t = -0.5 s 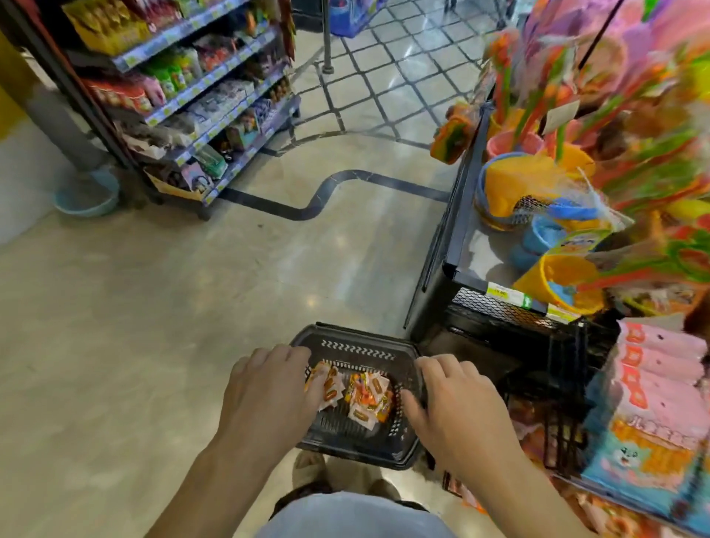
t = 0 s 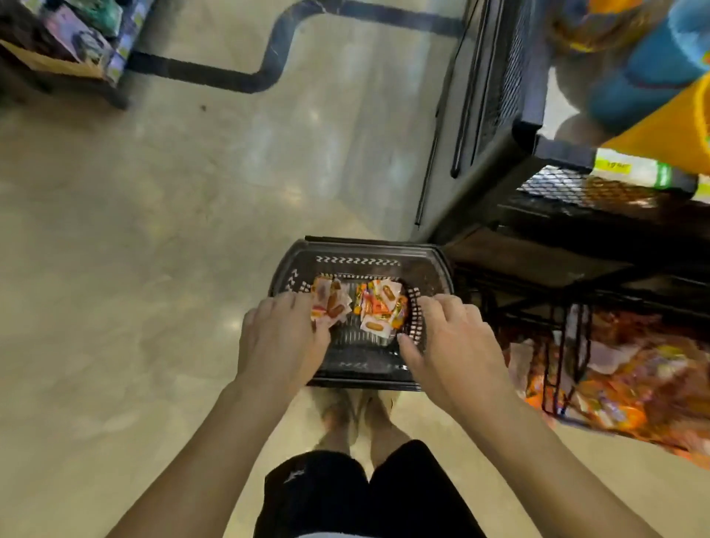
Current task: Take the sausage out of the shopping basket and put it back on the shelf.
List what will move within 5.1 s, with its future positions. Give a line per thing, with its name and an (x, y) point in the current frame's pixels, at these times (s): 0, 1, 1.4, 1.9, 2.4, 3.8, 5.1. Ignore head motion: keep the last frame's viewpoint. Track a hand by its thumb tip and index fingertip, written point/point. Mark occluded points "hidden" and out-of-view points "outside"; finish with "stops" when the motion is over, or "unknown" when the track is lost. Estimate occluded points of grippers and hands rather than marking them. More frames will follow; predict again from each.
bunch of packaged mini sausages: (330, 301) (335, 300) (336, 301) (334, 308) (313, 297) hidden outside
bunch of packaged mini sausages: (380, 307) (371, 304) (368, 306) (375, 321) (387, 325) outside outside
left hand: (326, 315)/(313, 300) (345, 306)/(320, 280) (345, 303)/(329, 283) (337, 309)/(326, 291) (323, 300)/(295, 260) unknown
right hand: (398, 332)/(420, 295) (362, 307)/(385, 282) (366, 305)/(383, 285) (377, 310)/(387, 296) (391, 311)/(407, 288) outside outside

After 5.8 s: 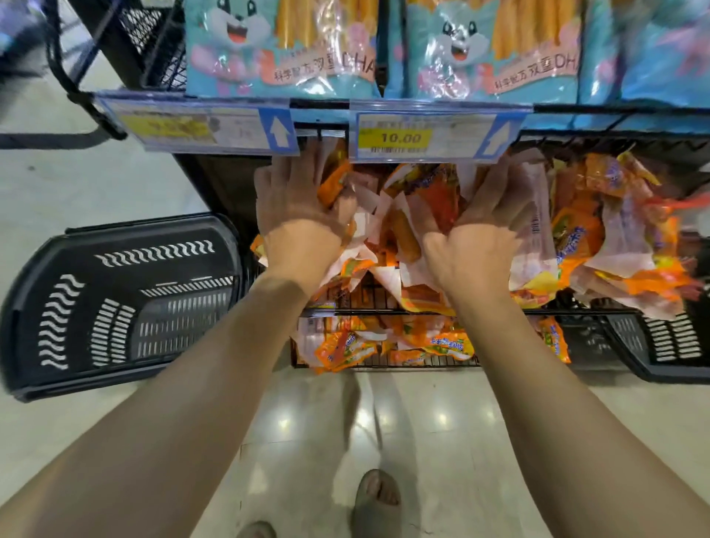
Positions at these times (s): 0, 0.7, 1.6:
bunch of packaged mini sausages: (331, 222) (335, 221) (339, 234)
bunch of packaged mini sausages: (430, 235) (415, 232) (414, 240)
left hand: (352, 191)/(316, 165) (359, 201)/(321, 164) (369, 230)/(325, 176)
right hand: (424, 207)/(481, 190) (400, 211)/(429, 173) (410, 231)/(443, 191)

